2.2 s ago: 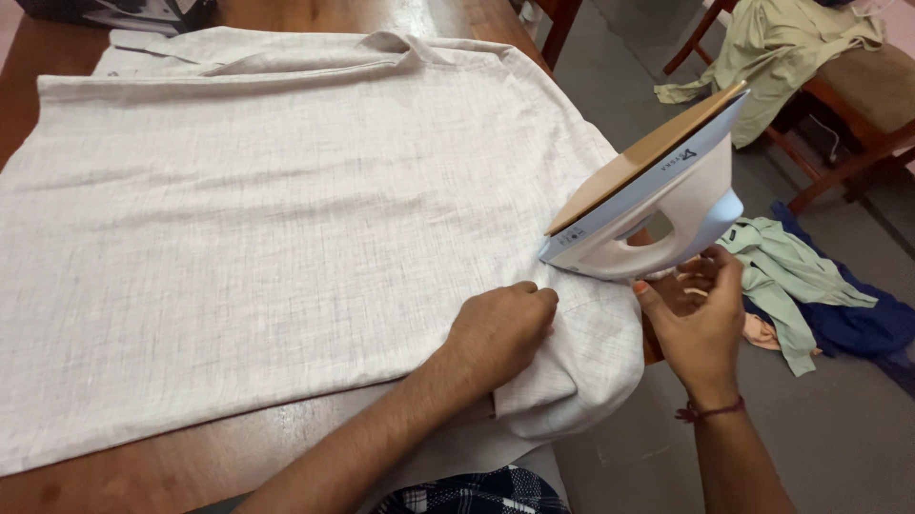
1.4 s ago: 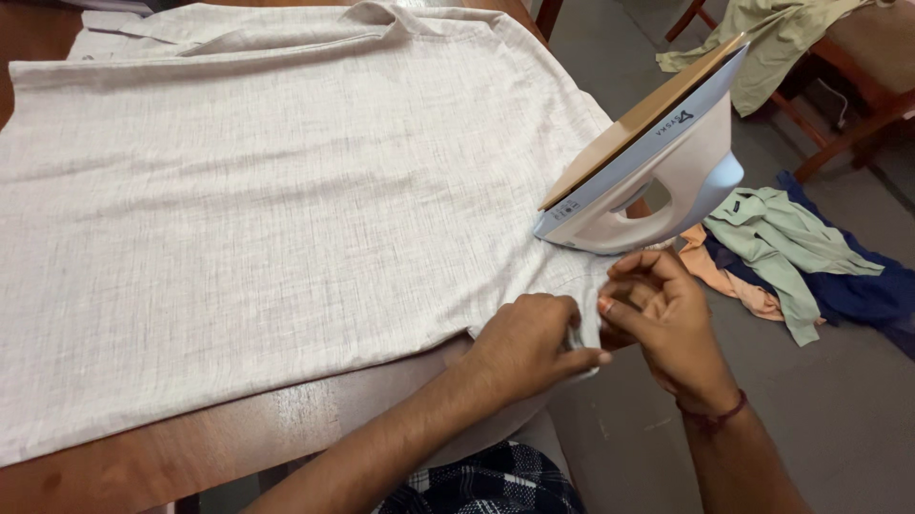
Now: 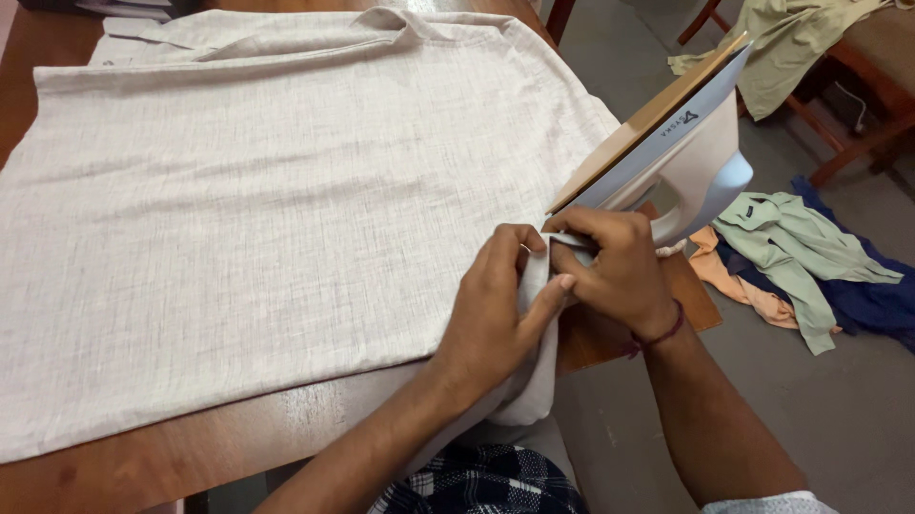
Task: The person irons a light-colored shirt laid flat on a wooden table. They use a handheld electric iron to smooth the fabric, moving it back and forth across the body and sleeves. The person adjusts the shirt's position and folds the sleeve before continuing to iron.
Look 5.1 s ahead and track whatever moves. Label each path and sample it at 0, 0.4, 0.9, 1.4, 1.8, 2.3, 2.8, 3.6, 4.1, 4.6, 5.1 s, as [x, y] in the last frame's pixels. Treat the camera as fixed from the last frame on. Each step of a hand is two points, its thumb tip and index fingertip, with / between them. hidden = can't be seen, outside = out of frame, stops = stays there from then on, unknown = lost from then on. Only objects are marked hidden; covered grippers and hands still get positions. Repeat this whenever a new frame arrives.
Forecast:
white and blue electric iron: [661, 157] [661, 157] [661, 157] [661, 157] [661, 157] [665, 129] [513, 42] [517, 50] stops
off-white long-sleeved shirt: [297, 211] [296, 215] [299, 204] [321, 211] [310, 215] [316, 218] [302, 212] [307, 220] [297, 221] [302, 224] [301, 209]
left hand: [565, 284]/[541, 255] [496, 309]/[485, 307] [328, 385]/[318, 347] [104, 204]/[103, 208] [242, 171]/[230, 140] [233, 208]/[218, 182] [225, 215]/[210, 185] [215, 239]/[201, 200] [141, 198]/[136, 175] [161, 182]/[135, 186] [60, 117]/[48, 132]
right hand: [558, 243]/[551, 226] [550, 240]/[552, 225] [573, 236]/[574, 223] [568, 240]/[578, 229] [600, 262]/[626, 246] [717, 158]/[713, 142] [566, 38]/[550, 38] [555, 166]/[598, 106] [550, 240]/[569, 242] [560, 233]/[572, 241] [555, 181]/[563, 179]

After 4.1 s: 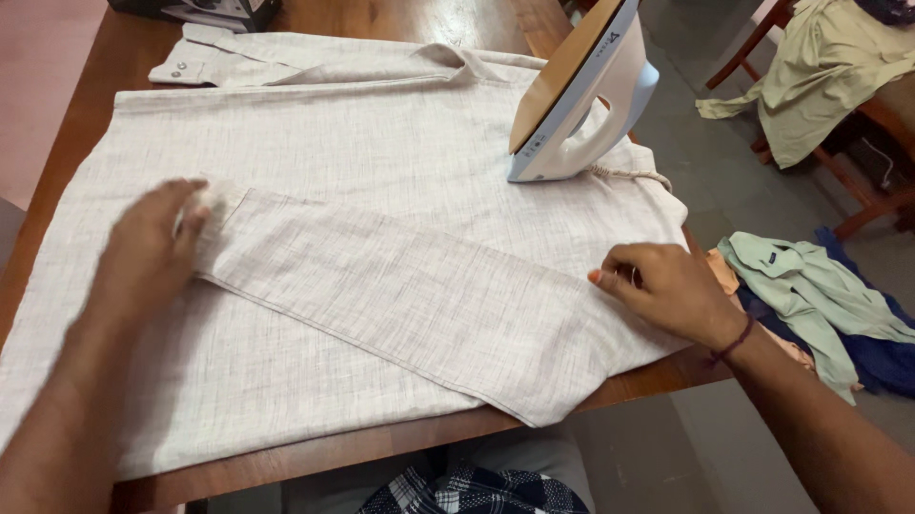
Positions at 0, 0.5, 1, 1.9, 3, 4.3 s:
left hand: [206, 214]/[201, 190] [220, 197]/[194, 198] [138, 132]/[125, 146] [465, 425]/[466, 383] [365, 329]/[371, 313] [473, 358]/[490, 337]
right hand: [596, 281]/[612, 283] [607, 275]/[615, 283] [603, 224]/[610, 222] [516, 341]/[496, 286] [526, 334]/[539, 262] [578, 307]/[590, 242]

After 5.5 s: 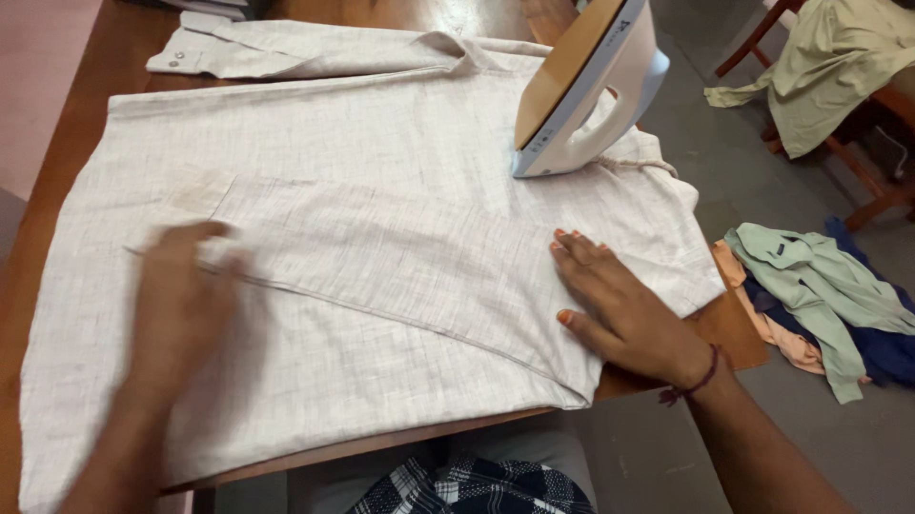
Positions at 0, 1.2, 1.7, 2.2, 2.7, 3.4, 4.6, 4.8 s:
white and blue electric iron: [588, 90] [588, 90] [588, 90] [588, 90] [588, 90] [588, 90] [775, 143] [594, 153]
left hand: [245, 247]/[229, 223] [148, 208]/[120, 203] [402, 270]/[401, 227] [301, 220]/[290, 176] [237, 207]/[223, 169] [188, 196]/[190, 174] [189, 208]/[188, 186] [188, 210]/[185, 187]
right hand: [563, 317]/[557, 251] [533, 354]/[532, 261] [484, 313]/[479, 236] [489, 329]/[480, 256] [571, 300]/[594, 238] [667, 125]/[687, 92] [840, 125]/[840, 98] [690, 128]/[676, 103]

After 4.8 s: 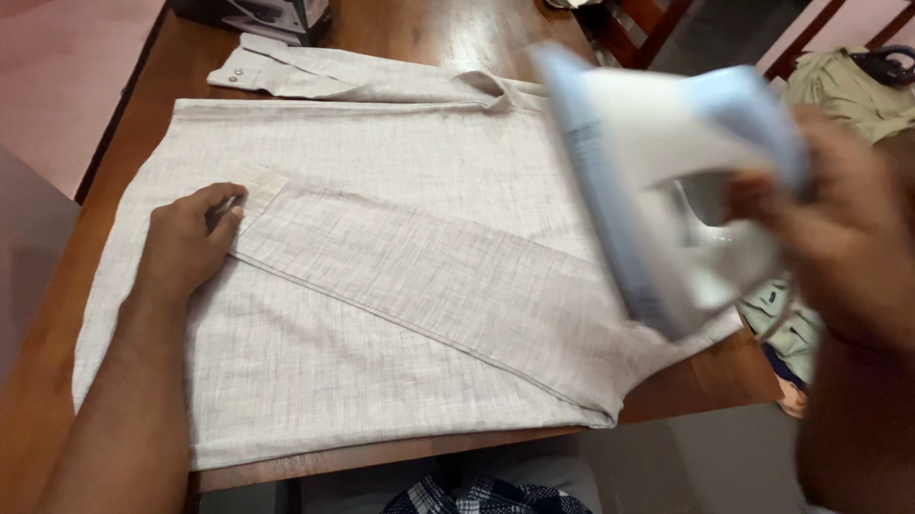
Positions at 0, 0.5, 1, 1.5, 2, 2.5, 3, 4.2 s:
white and blue electric iron: [669, 193] [336, 216] [344, 242] [362, 229] [393, 246] [401, 221] [409, 253] [410, 227]
left hand: [241, 213]/[240, 191] [227, 203]/[226, 180] [229, 203]/[236, 188] [236, 204]/[239, 192] [249, 211]/[242, 192] [251, 213]/[243, 192] [265, 212]/[264, 187] [263, 212]/[262, 191]
right hand: [738, 178]/[723, 155] [345, 195]/[344, 150] [336, 228]/[323, 184] [346, 209]/[359, 178] [383, 238]/[370, 201] [381, 196]/[397, 169] [410, 249]/[388, 217] [403, 222]/[380, 185]

